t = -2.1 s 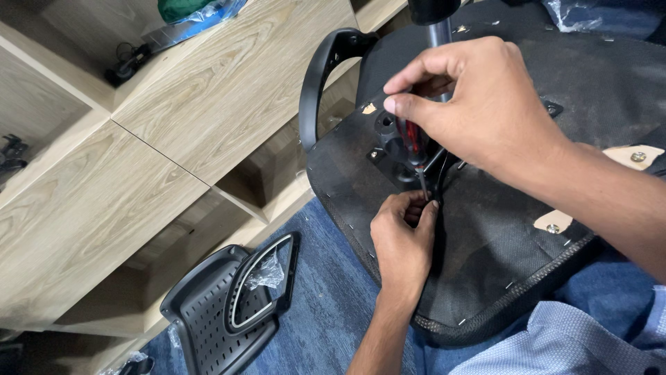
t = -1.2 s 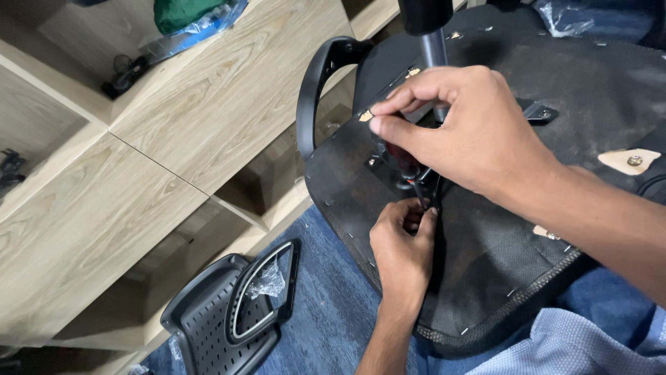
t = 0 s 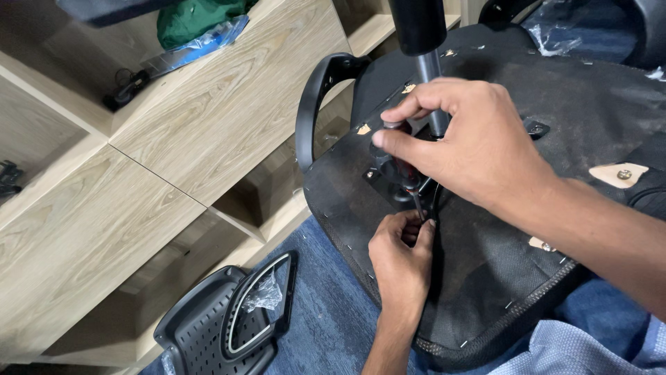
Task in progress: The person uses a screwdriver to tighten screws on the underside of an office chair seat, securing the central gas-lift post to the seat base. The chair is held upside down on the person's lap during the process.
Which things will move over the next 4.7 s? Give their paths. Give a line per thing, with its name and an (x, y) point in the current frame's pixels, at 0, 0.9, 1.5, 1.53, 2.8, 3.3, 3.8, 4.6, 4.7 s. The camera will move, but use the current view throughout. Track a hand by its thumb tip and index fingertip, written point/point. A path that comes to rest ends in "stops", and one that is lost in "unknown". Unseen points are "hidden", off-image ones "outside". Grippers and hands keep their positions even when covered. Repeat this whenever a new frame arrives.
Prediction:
right hand: (383, 141)/(389, 117) (386, 133)/(386, 118) (384, 139)/(384, 123) (386, 139)/(385, 124) (375, 148)/(387, 139) (373, 147)/(392, 135) (371, 158)/(388, 137) (376, 151)/(385, 129) (375, 150)/(381, 133)

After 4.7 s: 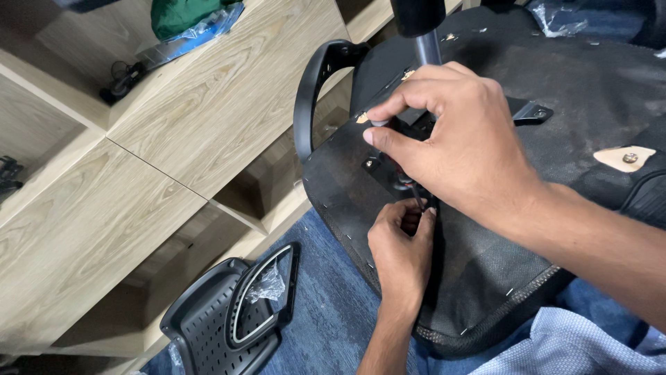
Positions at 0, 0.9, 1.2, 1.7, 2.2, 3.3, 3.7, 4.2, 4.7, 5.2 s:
right hand: (371, 137)/(377, 119) (377, 128)/(378, 111) (367, 141)/(379, 122) (374, 133)/(375, 115) (378, 124)/(378, 113) (361, 149)/(376, 130) (375, 129)/(375, 115) (378, 120)/(377, 108) (367, 127)/(383, 112) (368, 134)/(390, 122)

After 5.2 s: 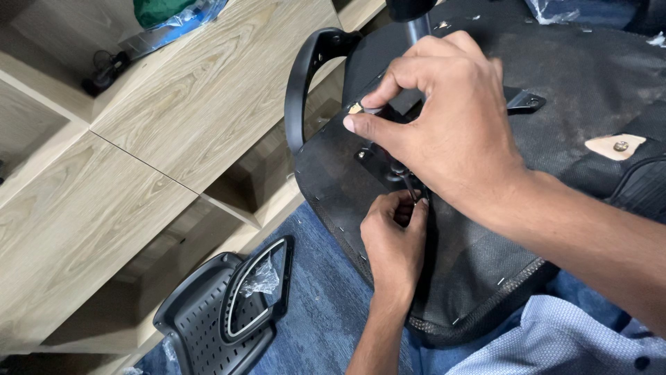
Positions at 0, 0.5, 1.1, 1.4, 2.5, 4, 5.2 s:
right hand: (358, 123)/(380, 110) (355, 114)/(362, 98) (356, 119)/(363, 108) (358, 111)/(365, 99) (365, 112)/(374, 94) (373, 115)/(369, 99) (373, 115)/(373, 96)

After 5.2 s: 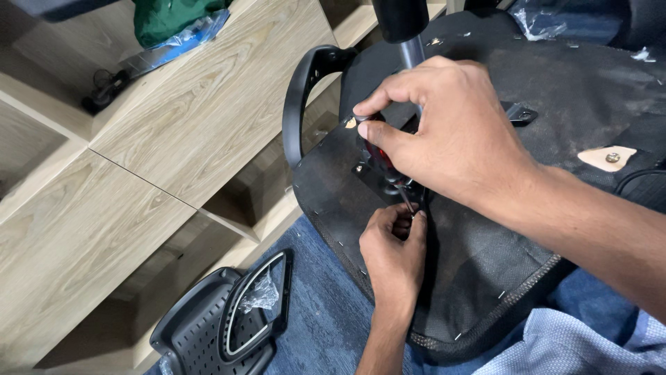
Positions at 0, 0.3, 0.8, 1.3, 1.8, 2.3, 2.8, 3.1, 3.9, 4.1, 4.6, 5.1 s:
right hand: (369, 130)/(368, 111) (350, 145)/(371, 130) (361, 130)/(363, 115) (362, 130)/(362, 116) (368, 117)/(372, 103) (357, 134)/(369, 119) (355, 134)/(354, 117) (351, 128)/(359, 116) (346, 137)/(351, 121) (352, 136)/(351, 120) (359, 127)/(361, 116) (351, 138)/(363, 121)

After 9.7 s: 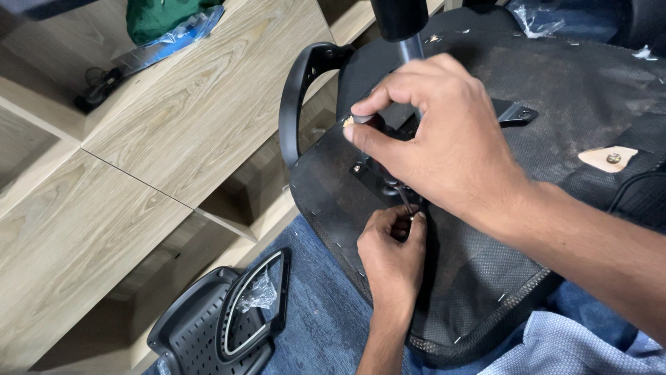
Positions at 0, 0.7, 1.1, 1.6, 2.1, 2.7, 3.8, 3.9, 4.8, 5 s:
right hand: (351, 133)/(360, 114) (352, 134)/(366, 118) (365, 126)/(362, 109) (357, 126)/(364, 112) (344, 143)/(359, 125) (353, 137)/(355, 121) (367, 126)/(367, 109) (367, 125)/(368, 111) (350, 142)/(361, 123) (364, 126)/(361, 110)

